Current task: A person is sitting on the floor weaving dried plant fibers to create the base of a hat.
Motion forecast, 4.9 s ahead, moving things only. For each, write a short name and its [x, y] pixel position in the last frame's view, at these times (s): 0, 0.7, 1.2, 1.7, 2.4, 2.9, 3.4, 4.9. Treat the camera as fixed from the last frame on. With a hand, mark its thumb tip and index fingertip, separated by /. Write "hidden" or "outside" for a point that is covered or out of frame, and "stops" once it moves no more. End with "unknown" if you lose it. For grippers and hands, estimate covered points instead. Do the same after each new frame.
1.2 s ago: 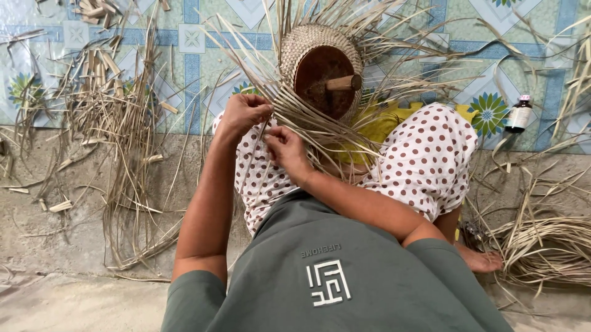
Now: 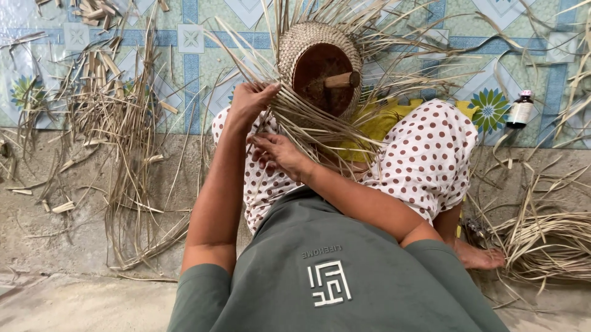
woven straw hat base on wooden mold: [319, 72] [318, 70] [318, 70] [322, 71] [323, 68] [328, 70] [336, 72] [337, 66]
left hand: [278, 88]/[275, 99] [266, 98]/[268, 105] [279, 134]/[271, 126] [269, 65]/[265, 67] [285, 91]/[279, 87] [321, 103]/[297, 98] [330, 108]/[311, 103] [322, 107]/[298, 97]
right hand: [255, 139]/[251, 138] [278, 132]/[282, 122] [297, 132]/[306, 105] [311, 130]/[317, 128] [297, 140]/[311, 120] [368, 134]/[371, 118] [503, 248]/[507, 251] [505, 211]/[508, 209]

